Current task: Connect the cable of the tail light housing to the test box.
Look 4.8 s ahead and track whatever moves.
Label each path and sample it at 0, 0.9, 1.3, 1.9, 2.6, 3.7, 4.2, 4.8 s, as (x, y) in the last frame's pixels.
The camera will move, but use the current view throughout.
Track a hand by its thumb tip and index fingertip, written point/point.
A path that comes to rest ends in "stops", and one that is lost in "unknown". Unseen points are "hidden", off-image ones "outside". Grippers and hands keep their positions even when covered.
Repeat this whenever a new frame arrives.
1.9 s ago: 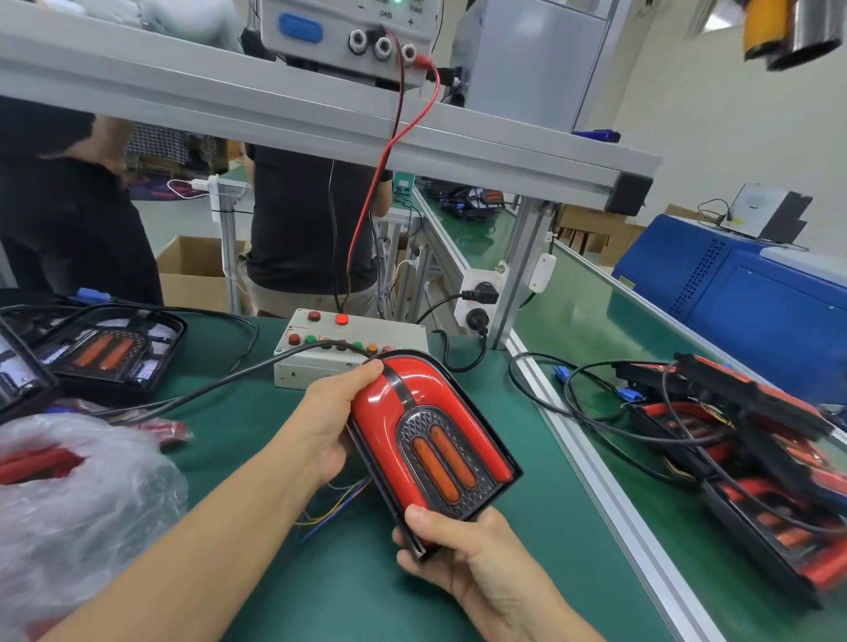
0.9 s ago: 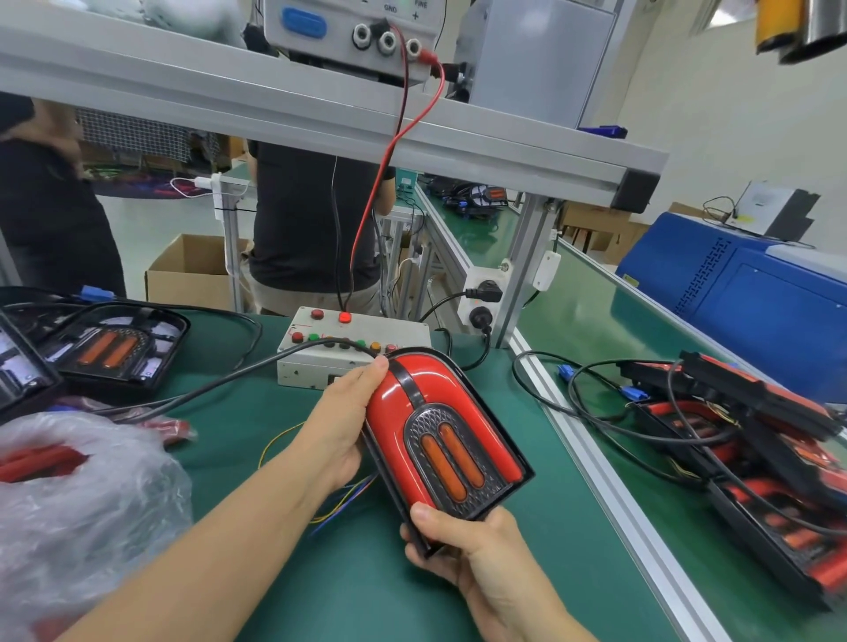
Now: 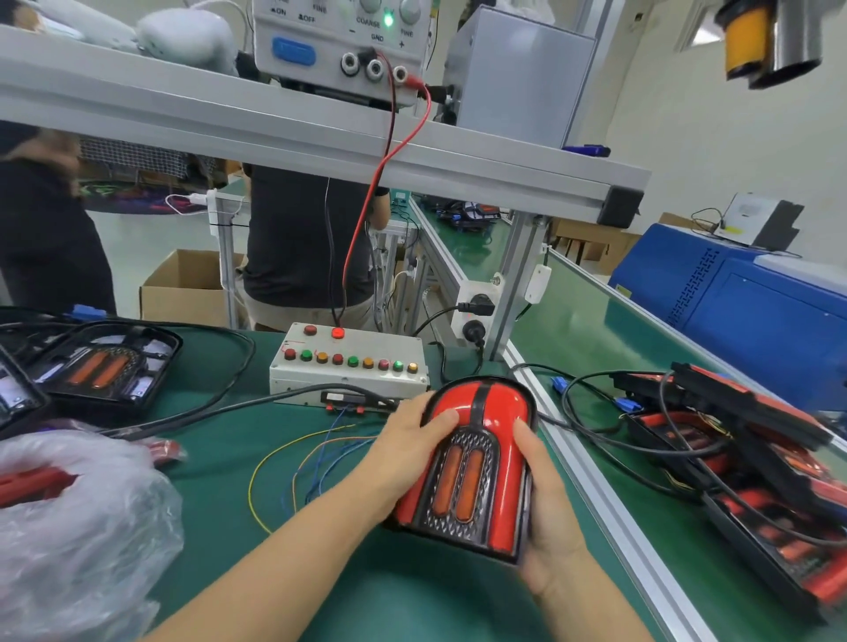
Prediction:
red tail light with black cable: (466, 466) (531, 446) (496, 407) (535, 440) stops
colored test wires with white connector: (307, 474) (307, 474) (307, 474) (307, 474) (307, 474) (307, 468) (297, 457) (272, 487)
left hand: (455, 406)/(463, 403) (261, 465)/(271, 388) (163, 449)/(170, 451) (196, 480)/(201, 451) (353, 376)/(370, 404) (366, 424)/(378, 430) (353, 418)/(367, 418) (347, 447)/(351, 447)
right hand: (503, 428)/(454, 442) (544, 403)/(557, 412) (467, 394)/(482, 361) (317, 418)/(315, 422) (446, 443)/(435, 442) (417, 426)/(414, 414) (384, 431)/(373, 430) (363, 446)/(362, 436)

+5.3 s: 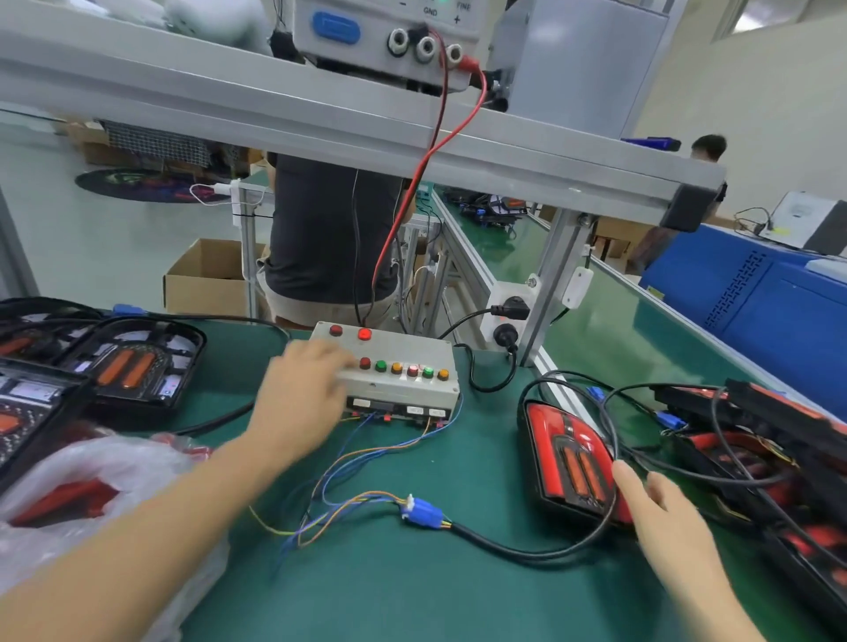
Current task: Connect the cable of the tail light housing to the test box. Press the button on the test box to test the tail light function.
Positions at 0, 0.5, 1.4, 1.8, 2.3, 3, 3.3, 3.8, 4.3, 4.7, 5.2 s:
red tail light with black cable: (576, 463) (539, 455) (539, 454) (538, 452) (535, 451) (536, 451) (527, 447) (530, 447) (532, 449) (533, 451) (536, 456)
left hand: (333, 383)/(355, 361) (292, 396)/(310, 338) (292, 378)/(319, 339) (322, 399)/(336, 329) (427, 437)/(424, 360) (430, 438)/(429, 362) (427, 432)/(431, 366) (427, 426)/(430, 365) (413, 413)/(430, 360) (409, 409)/(430, 361) (430, 407)/(431, 364)
right hand: (614, 466)/(634, 474) (574, 466)/(572, 445) (591, 468)/(584, 440) (588, 468)/(582, 442) (589, 469)/(582, 443) (578, 454)/(559, 454) (574, 458)/(548, 454) (581, 460)/(551, 446) (583, 456)/(550, 449) (579, 460)/(551, 456) (574, 462)/(570, 469)

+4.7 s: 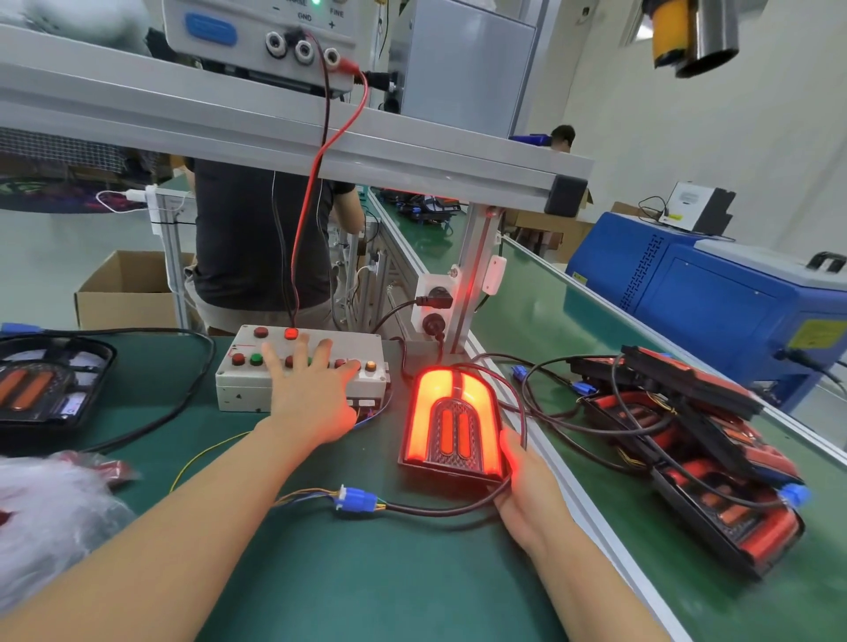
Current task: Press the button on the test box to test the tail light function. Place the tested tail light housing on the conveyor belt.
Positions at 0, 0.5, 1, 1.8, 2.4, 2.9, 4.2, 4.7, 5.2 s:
red tail light with black cable: (453, 425) (458, 429) (459, 433) (459, 433) (459, 433) (458, 429) hidden hidden (547, 351)
colored test wires with white connector: (298, 496) (298, 496) (237, 455) (225, 442) (275, 476) stops
left hand: (338, 400)/(357, 353) (356, 395)/(356, 354) (338, 489)/(365, 474) (336, 469)/(353, 447) (391, 439)/(375, 397) (432, 437)/(440, 423) unknown
right hand: (497, 428)/(472, 428) (493, 431)/(491, 439) (347, 502)/(354, 466) (352, 454)/(357, 446) (556, 387)/(545, 388) (489, 410)/(484, 426) unknown

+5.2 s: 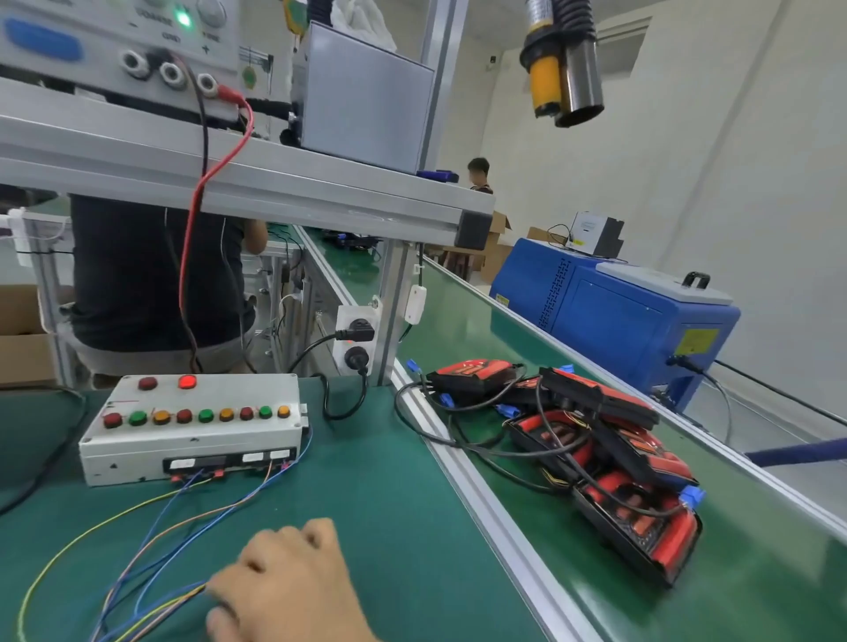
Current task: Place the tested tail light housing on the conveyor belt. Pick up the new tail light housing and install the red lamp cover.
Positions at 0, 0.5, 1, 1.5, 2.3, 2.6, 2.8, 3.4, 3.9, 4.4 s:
black tail light housing with cable: hidden hidden hidden hidden (171, 569) (244, 469) (215, 497) (356, 511) (380, 526) hidden

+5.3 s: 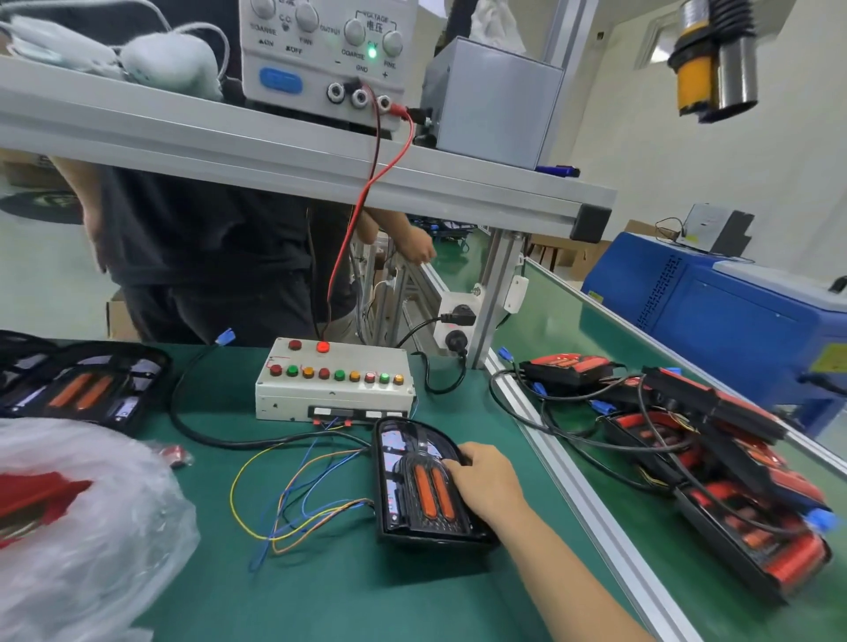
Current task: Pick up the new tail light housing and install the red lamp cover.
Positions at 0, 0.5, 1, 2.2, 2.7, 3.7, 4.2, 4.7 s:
curved red lamp cover: hidden hidden hidden (476, 426) (439, 432) (443, 446) (442, 443) hidden

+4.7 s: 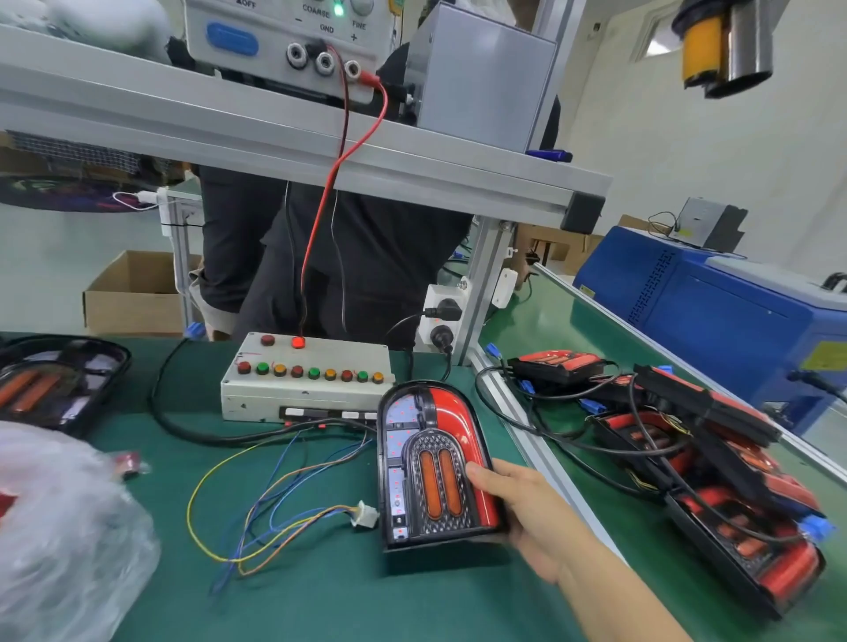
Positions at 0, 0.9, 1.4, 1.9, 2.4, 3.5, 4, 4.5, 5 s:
black tail light housing with cable: hidden hidden hidden (436, 465) (436, 465) (444, 462) (454, 461) (452, 470) (451, 471)
curved red lamp cover: hidden hidden hidden (477, 464) hidden (464, 429) (476, 437) stops
curved red lamp cover: hidden hidden hidden hidden (449, 382) (412, 454) (413, 443) (407, 453) (408, 450)

